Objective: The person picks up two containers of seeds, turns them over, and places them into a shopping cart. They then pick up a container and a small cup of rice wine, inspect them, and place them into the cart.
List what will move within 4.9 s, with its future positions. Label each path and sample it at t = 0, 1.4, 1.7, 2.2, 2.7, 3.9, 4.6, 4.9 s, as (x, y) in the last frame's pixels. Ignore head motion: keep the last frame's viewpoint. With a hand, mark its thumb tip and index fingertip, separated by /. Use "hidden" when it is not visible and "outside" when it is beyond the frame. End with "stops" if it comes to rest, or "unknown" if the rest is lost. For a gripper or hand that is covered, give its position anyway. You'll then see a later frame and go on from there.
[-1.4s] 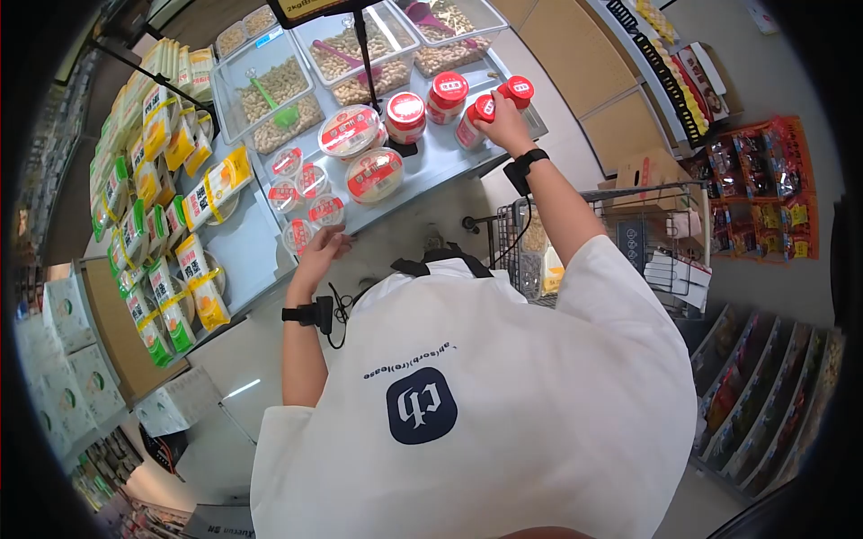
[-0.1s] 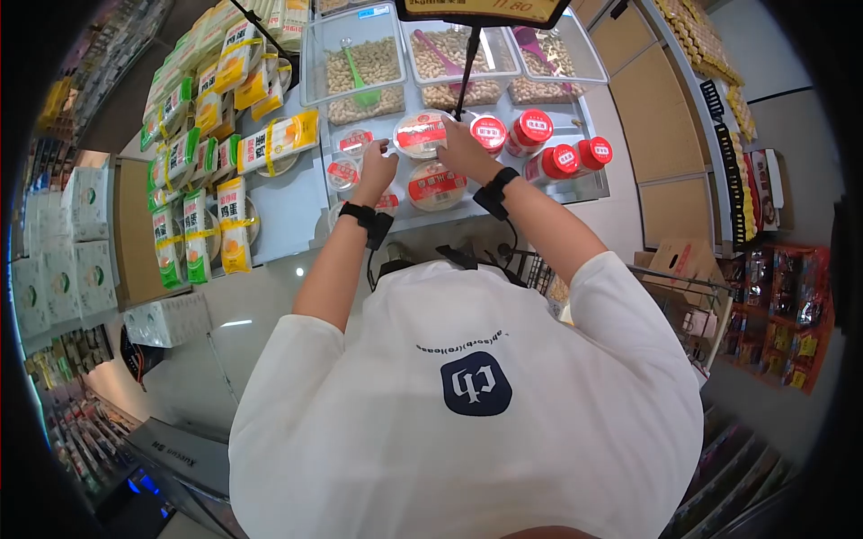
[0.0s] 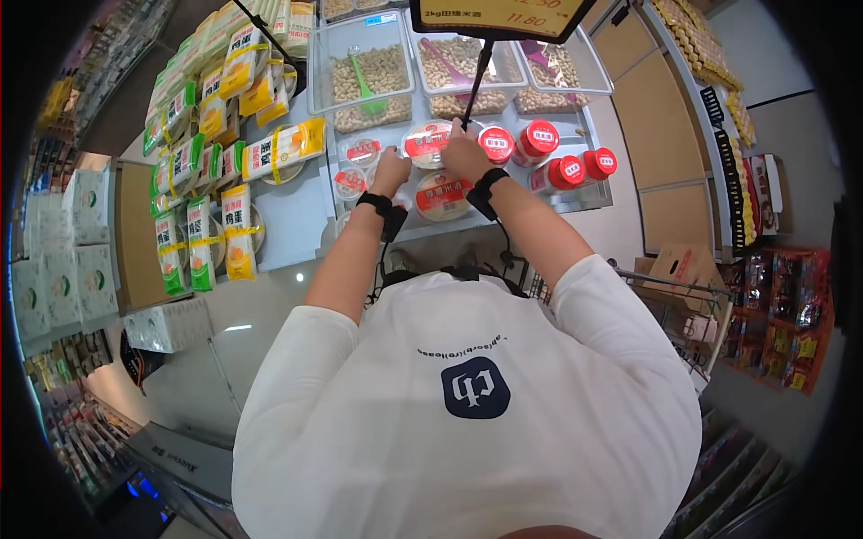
large round rice wine tub with red label: (430, 144) (445, 193) (501, 217) (506, 242) (486, 226) (521, 218) (568, 268) (588, 315)
left hand: (405, 158)/(394, 147) (411, 181)/(418, 159) (513, 259)/(517, 216) (532, 297)/(550, 267) (468, 228)/(479, 210) (488, 203)/(487, 193) (564, 245)/(564, 233) (590, 298)/(592, 286)
right hand: (448, 154)/(455, 130) (493, 185)/(488, 162) (512, 221)/(514, 185) (544, 219)/(521, 211) (543, 198)/(532, 186) (560, 224)/(552, 206) (590, 289)/(582, 275) (597, 333)/(594, 327)

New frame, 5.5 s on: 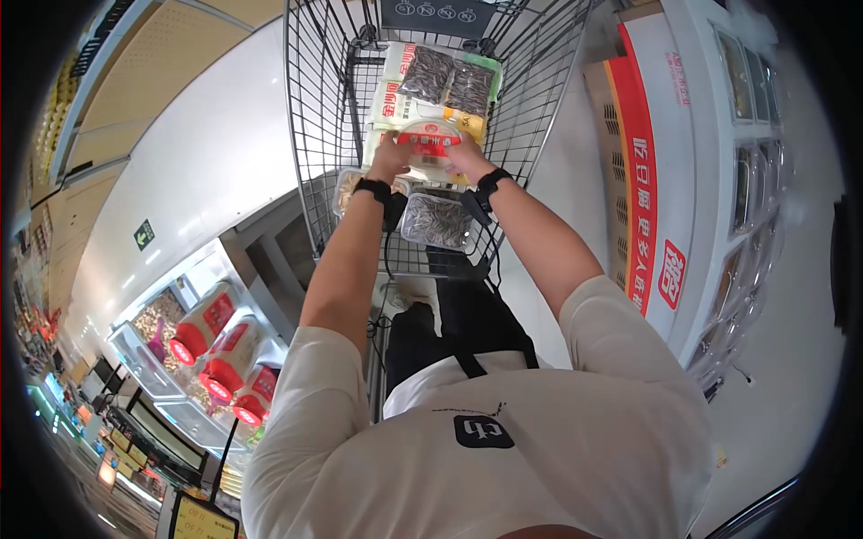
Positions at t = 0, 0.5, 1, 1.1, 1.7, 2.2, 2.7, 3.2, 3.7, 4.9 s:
large round rice wine tub with red label: (308, 408) (308, 408) (308, 408) (308, 408) (307, 405) (308, 436) (324, 528) outside outside outside
left hand: (413, 143)/(403, 133) (363, 211)/(367, 204) (346, 390)/(343, 380) (349, 412)/(345, 402) (329, 428)/(322, 429) (319, 467)/(317, 461) outside outside outside outside
right hand: (444, 147)/(451, 139) (441, 211)/(439, 201) (334, 319)/(329, 315) (318, 356)/(313, 350) (290, 408)/(285, 398) (291, 443)/(286, 434) outside outside outside outside

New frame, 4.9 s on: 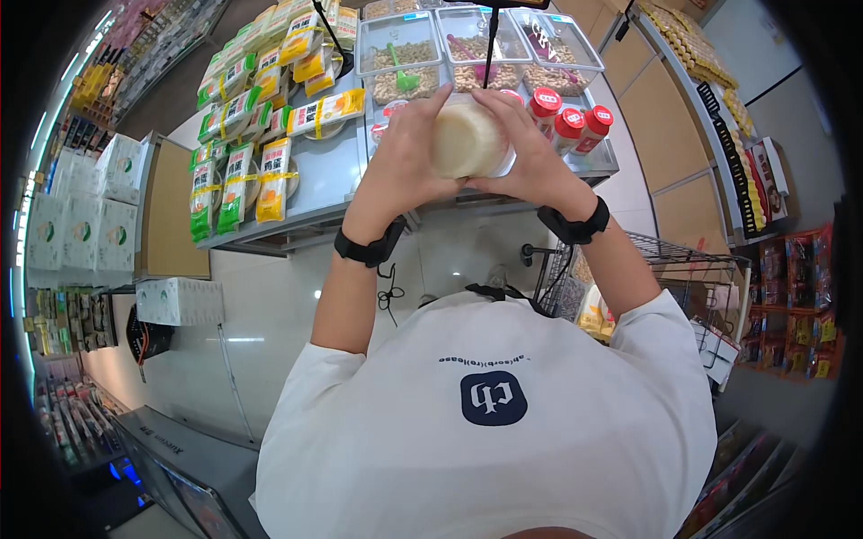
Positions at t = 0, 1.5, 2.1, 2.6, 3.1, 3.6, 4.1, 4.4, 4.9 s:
large round rice wine tub with red label: (468, 137) (511, 129) (561, 167) (632, 225) (621, 299) (614, 304) (620, 295) stops
left hand: (464, 177)/(455, 92) (467, 169)/(443, 97) (542, 196)/(547, 142) (617, 229)/(632, 203) (614, 279)/(620, 281) (611, 286)/(616, 285) (607, 269)/(614, 268) (613, 237)/(618, 235) (439, 250)/(436, 249)
right hand: (477, 181)/(476, 100) (499, 178)/(524, 111) (564, 201)/(585, 159) (658, 248)/(641, 234) (632, 312)/(626, 313) (619, 312)/(613, 319) (608, 321)/(610, 328) (591, 292)/(595, 293) (565, 224)/(563, 233)

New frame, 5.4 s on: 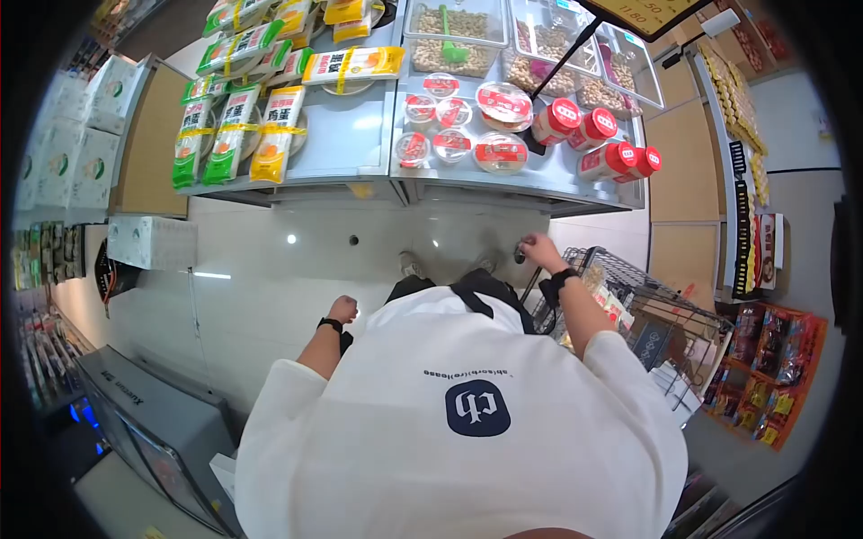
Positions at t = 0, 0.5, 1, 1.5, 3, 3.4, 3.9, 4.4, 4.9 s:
small clear rice wine cup: (452, 144) (452, 144) (454, 146) (464, 97) (472, 54) (497, 57) (501, 77) (510, 73) (493, 71)
left hand: (355, 302)/(357, 307) (377, 195)/(374, 184) (441, 159)/(446, 129) (461, 122)/(447, 79) (466, 84)/(454, 34) (494, 85)/(485, 41) (511, 99)/(489, 67) (494, 80)/(510, 74) (506, 102)/(493, 70)
right hand: (521, 246)/(522, 241) (462, 175)/(478, 145) (455, 161)/(465, 133) (473, 120)/(479, 75) (480, 87)/(499, 19) (502, 85)/(503, 36) (523, 73)/(505, 72) (542, 65)/(512, 59) (498, 69)/(509, 54)

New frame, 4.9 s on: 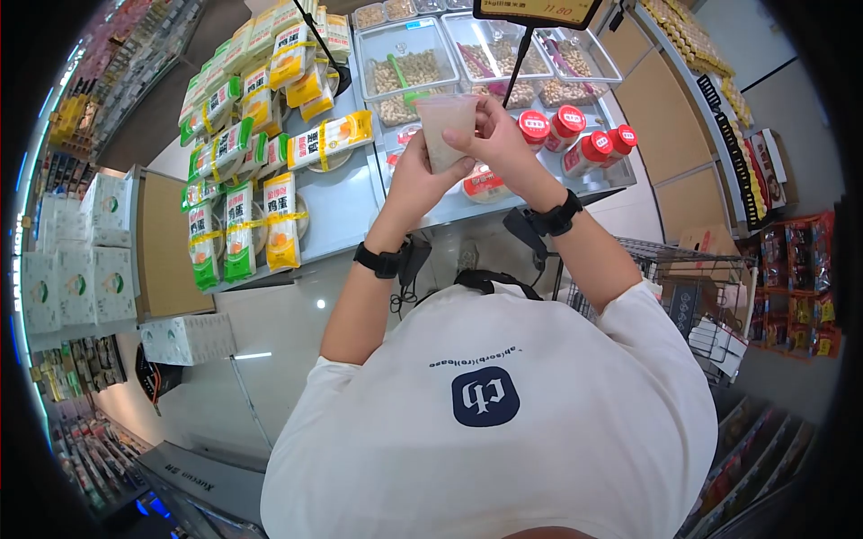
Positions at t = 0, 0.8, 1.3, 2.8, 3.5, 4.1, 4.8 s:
small clear rice wine cup: (448, 131) (473, 196) (611, 206) (622, 303) (628, 303) hidden hidden
left hand: (468, 158)/(448, 127) (478, 234)/(462, 188) (595, 238)/(598, 191) (612, 303)/(612, 291) (627, 269)/(628, 268) (520, 216)/(520, 208) (406, 223)/(393, 203)
right hand: (450, 133)/(458, 107) (475, 220)/(478, 165) (611, 237)/(617, 186) (621, 304)/(634, 311) (613, 314)/(624, 318) (576, 236)/(587, 219) (424, 214)/(417, 189)

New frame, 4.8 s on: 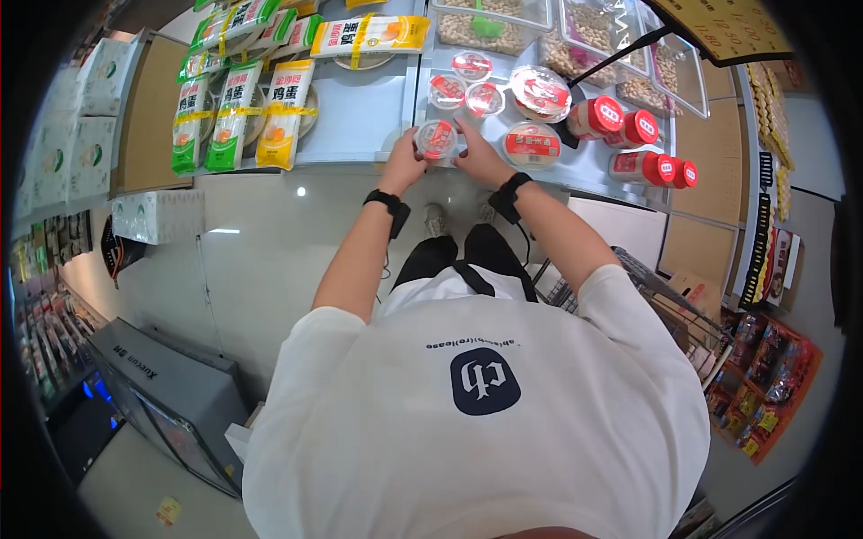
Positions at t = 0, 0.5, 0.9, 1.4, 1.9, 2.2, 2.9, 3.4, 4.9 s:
small clear rice wine cup: (436, 140) (449, 115) (562, 66) (667, 88) (676, 102) (671, 121) (685, 159) (678, 188) (685, 204)
left hand: (429, 158)/(422, 130) (438, 124)/(432, 110) (558, 90)/(539, 47) (660, 119)/(643, 60) (680, 138)/(659, 70) (685, 154)/(655, 73) (672, 182)/(667, 122) (644, 209)/(669, 158) (658, 222)/(680, 171)
right hand: (454, 157)/(456, 126) (456, 129)/(467, 109) (609, 67)/(572, 44) (700, 118)/(672, 75) (699, 147)/(690, 90) (703, 160)/(686, 102) (678, 210)/(703, 130) (649, 218)/(716, 169) (653, 225)/(722, 183)

